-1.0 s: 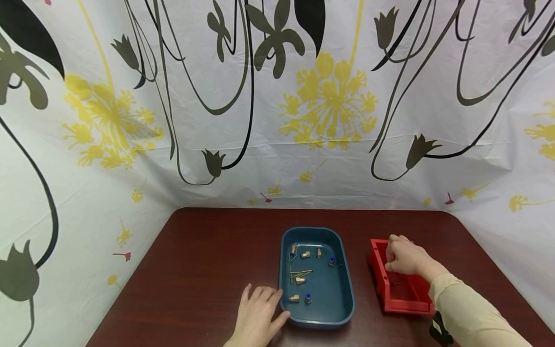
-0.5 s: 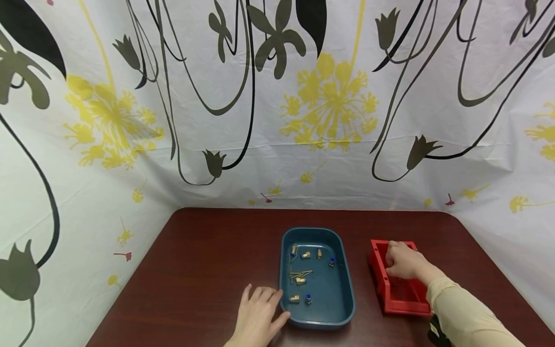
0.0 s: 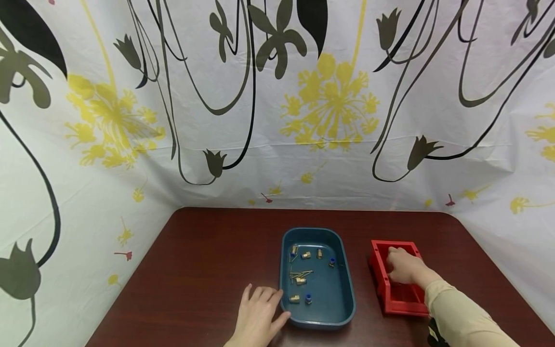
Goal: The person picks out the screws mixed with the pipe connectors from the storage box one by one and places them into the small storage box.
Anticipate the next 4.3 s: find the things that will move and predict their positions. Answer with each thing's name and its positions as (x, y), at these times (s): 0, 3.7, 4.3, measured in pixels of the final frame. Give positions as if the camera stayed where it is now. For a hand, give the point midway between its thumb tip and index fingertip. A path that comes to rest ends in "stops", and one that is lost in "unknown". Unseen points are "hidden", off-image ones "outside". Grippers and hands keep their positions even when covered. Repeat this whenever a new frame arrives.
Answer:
right hand: (397, 276) (323, 240) (303, 251)

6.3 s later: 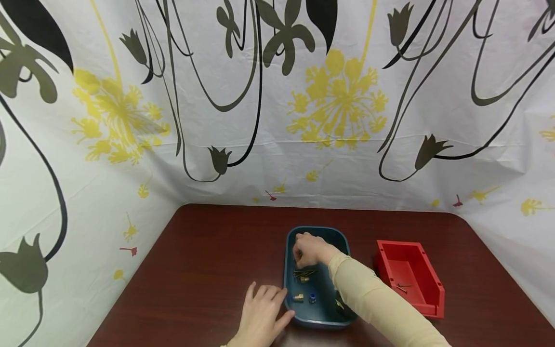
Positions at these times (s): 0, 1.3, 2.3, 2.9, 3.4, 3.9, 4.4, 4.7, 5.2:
thin brass screw: (301, 273) hidden hidden hidden (301, 253) (306, 245) (312, 244) (323, 242) (341, 237)
right hand: (305, 265) (302, 272) (301, 271) (306, 262) (311, 254) (319, 251) (326, 249) (332, 246) (350, 241)

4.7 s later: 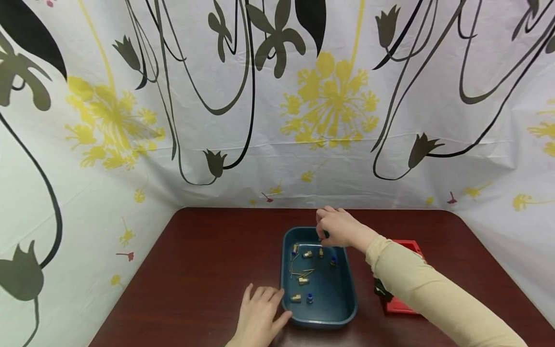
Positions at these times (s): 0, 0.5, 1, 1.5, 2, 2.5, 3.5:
thin brass screw: (317, 242) (335, 236) (357, 232) (376, 231) (387, 238) (390, 251) (392, 264)
right hand: (327, 246) (344, 240) (363, 237) (384, 235) (394, 243) (397, 255) (399, 269)

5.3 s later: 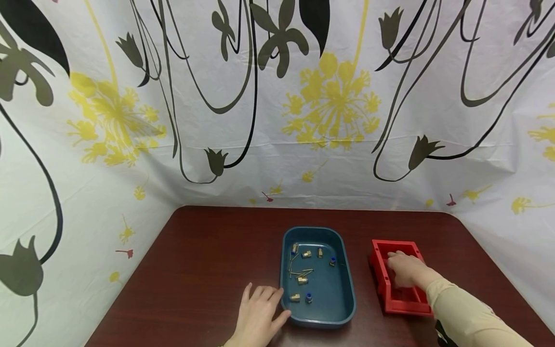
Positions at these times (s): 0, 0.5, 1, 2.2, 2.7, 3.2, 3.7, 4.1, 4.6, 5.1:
right hand: (397, 279) (400, 278) (401, 268) (370, 239) (350, 238) (329, 243) (312, 248) (304, 251) (301, 248) (299, 254)

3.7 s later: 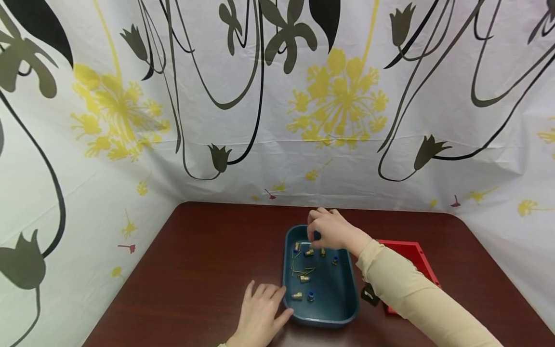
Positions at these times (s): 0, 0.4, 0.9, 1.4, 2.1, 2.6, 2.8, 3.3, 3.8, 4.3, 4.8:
right hand: (316, 247) (308, 250) (305, 246) (303, 253) (302, 262) (303, 267) stops

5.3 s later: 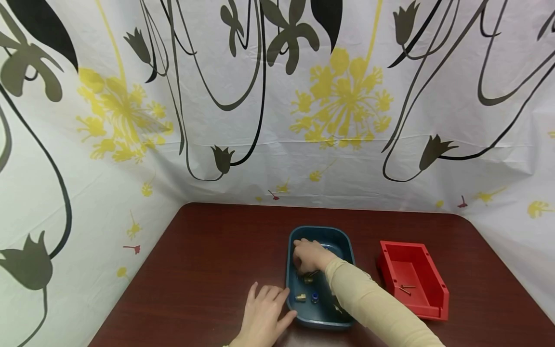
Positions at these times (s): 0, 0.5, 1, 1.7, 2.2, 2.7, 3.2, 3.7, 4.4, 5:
thin brass screw: hidden (300, 262) (306, 255) (317, 247) (332, 240) (347, 235) (359, 231) (373, 230) (392, 235) (399, 246)
right hand: (304, 271) (308, 264) (314, 257) (325, 249) (340, 243) (353, 238) (367, 235) (382, 233) (400, 239) (407, 250)

